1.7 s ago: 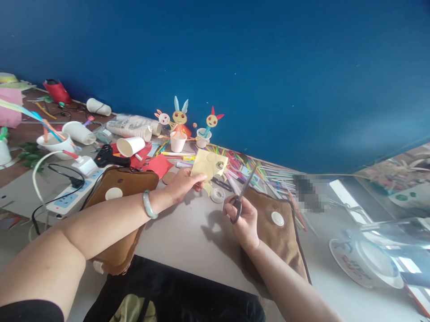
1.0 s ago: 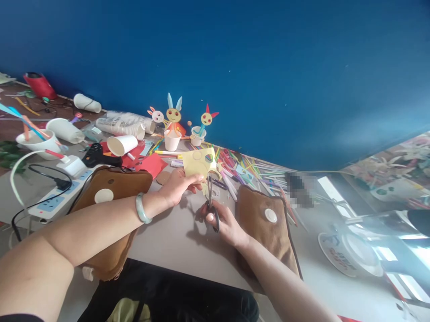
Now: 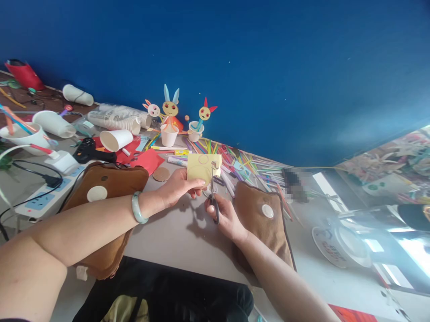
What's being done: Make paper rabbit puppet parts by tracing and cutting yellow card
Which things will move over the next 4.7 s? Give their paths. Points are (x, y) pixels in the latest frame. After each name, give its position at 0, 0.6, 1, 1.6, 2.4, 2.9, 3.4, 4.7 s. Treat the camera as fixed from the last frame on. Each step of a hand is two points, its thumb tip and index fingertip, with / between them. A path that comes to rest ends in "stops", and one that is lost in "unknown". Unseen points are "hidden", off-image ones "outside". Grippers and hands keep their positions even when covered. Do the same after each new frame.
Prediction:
left hand: (206, 182)/(205, 186) (206, 183)/(205, 186) (205, 182)/(205, 185) (204, 180)/(204, 184) (204, 178)/(204, 180) (204, 177)/(203, 178) (203, 175)/(201, 175) (206, 179)/(202, 184)

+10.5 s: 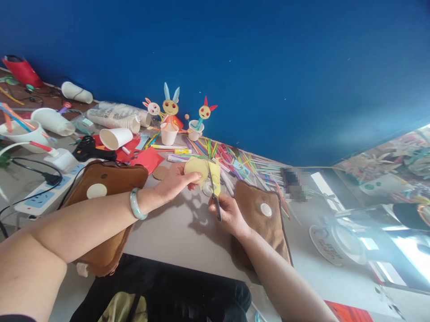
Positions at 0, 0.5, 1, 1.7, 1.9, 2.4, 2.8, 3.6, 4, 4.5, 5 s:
yellow card: (199, 171) (199, 173) (198, 173) (195, 172) (194, 172) (194, 174) (193, 174) (201, 199) (202, 182) (198, 173) (199, 175)
left hand: (202, 174)/(196, 180) (204, 176)/(197, 183) (204, 172)/(199, 180) (202, 172)/(197, 179) (201, 172)/(198, 177) (201, 173)/(199, 177) (202, 173)/(196, 181) (204, 205)/(205, 203) (204, 181)/(203, 182) (200, 172)/(199, 173) (201, 175)/(199, 176)

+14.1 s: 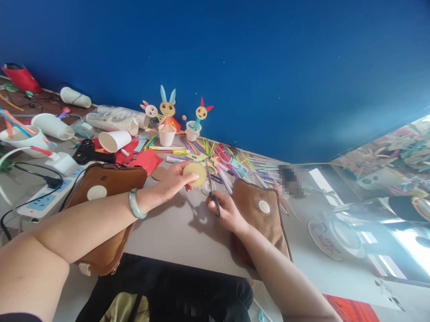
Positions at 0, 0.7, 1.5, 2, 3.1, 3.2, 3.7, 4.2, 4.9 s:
yellow card: (195, 174) (194, 178) (201, 201) (204, 197) (211, 191) (210, 191) (208, 193) (210, 199) (205, 215)
black-handled scissors: (211, 191) (210, 189) (213, 192) (215, 190) (224, 186) (223, 186) (223, 184) (233, 184) (230, 198)
left hand: (200, 174)/(198, 177) (199, 178)/(197, 180) (201, 205)/(200, 200) (209, 193)/(201, 195) (211, 192)/(203, 175) (213, 192)/(205, 192) (211, 195)/(199, 195) (211, 195)/(210, 201) (208, 214)/(203, 214)
right hand: (206, 201)/(212, 207) (204, 200)/(214, 207) (205, 203)/(215, 206) (206, 200)/(215, 203) (211, 197)/(219, 200) (210, 197)/(219, 200) (211, 195)/(218, 199) (231, 188)/(217, 198) (233, 225)/(218, 225)

